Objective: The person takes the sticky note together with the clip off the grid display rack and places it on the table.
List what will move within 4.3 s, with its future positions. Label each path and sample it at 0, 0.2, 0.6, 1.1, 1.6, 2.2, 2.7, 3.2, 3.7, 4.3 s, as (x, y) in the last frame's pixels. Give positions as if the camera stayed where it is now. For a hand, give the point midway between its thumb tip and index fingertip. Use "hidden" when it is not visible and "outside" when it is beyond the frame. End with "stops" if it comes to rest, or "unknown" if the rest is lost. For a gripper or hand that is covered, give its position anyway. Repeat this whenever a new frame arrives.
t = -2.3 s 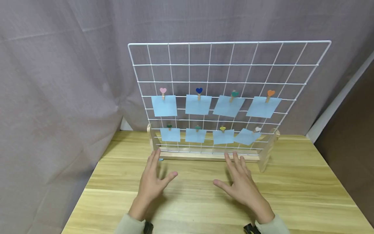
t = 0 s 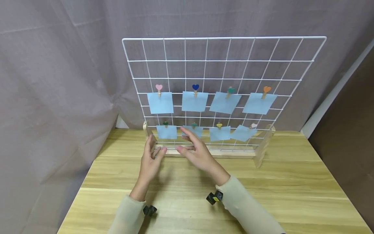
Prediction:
right hand: (185, 136) (182, 132) (177, 127) (173, 125) (171, 122) (171, 121) (171, 121) (171, 121) (172, 120) (174, 120)

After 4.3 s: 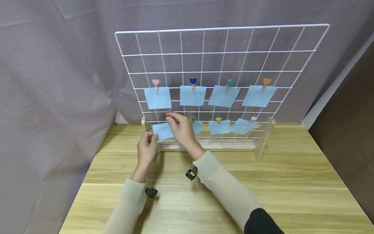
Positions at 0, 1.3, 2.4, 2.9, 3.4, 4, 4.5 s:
light blue sticky note: (163, 131) (161, 142) (159, 155) (159, 160) (159, 168) (154, 173) (152, 174)
dark green heart clip: (167, 117) (193, 128) (214, 149) (220, 155) (223, 162) (227, 169) (232, 171)
left hand: (163, 134) (160, 145) (158, 156) (159, 161) (158, 168) (152, 173) (150, 174)
right hand: (172, 115) (198, 126) (220, 145) (226, 150) (228, 157) (232, 165) (237, 167)

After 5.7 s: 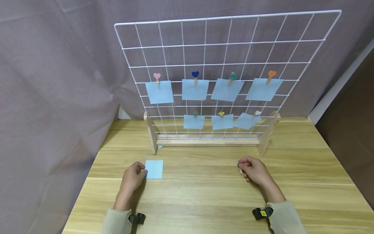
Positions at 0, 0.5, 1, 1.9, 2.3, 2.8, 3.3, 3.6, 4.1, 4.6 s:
left hand: (152, 169) (153, 168) (159, 163) (175, 151) (177, 144) (182, 138) (188, 132) (188, 130) (191, 127) (193, 128)
right hand: (244, 164) (246, 158) (238, 153) (222, 144) (213, 136) (210, 125) (209, 116) (207, 114) (202, 111) (200, 112)

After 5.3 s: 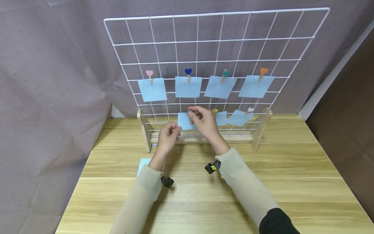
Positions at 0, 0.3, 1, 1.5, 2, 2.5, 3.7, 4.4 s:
light blue sticky note: (186, 121) (186, 121) (186, 124) (185, 128) (182, 133) (180, 138) (176, 153) (174, 164)
teal heart clip: (189, 112) (189, 112) (193, 112) (200, 115) (208, 118) (217, 122) (234, 138) (237, 145)
left hand: (187, 127) (187, 127) (185, 131) (184, 136) (181, 140) (180, 145) (177, 158) (173, 164)
right hand: (194, 110) (194, 111) (198, 109) (204, 111) (213, 114) (222, 119) (238, 134) (243, 143)

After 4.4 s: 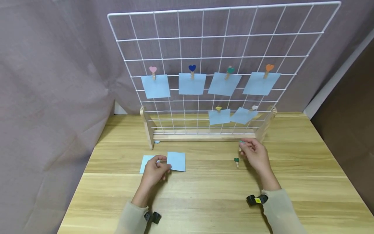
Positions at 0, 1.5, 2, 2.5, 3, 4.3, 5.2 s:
teal heart clip: (241, 144) (244, 161) stops
left hand: (176, 162) (175, 166) (175, 164) (185, 157) (196, 145) (214, 119) (216, 119)
right hand: (246, 141) (248, 157) (248, 157) (248, 156) (249, 147) (230, 110) (222, 106)

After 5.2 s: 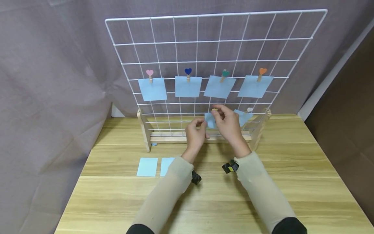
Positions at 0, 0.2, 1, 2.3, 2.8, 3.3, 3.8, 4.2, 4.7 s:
light blue sticky note: (211, 120) (211, 119) (211, 120) (212, 126) (212, 130) (210, 135) (207, 140) (205, 143) (200, 147)
yellow heart clip: (214, 110) (216, 110) (215, 110) (228, 113) (230, 118) (234, 124) (237, 130) (239, 135) (240, 141)
left hand: (212, 121) (212, 121) (210, 122) (209, 129) (208, 132) (207, 136) (204, 141) (202, 144) (198, 149)
right hand: (218, 108) (220, 107) (220, 108) (232, 110) (235, 115) (239, 121) (242, 128) (244, 132) (246, 138)

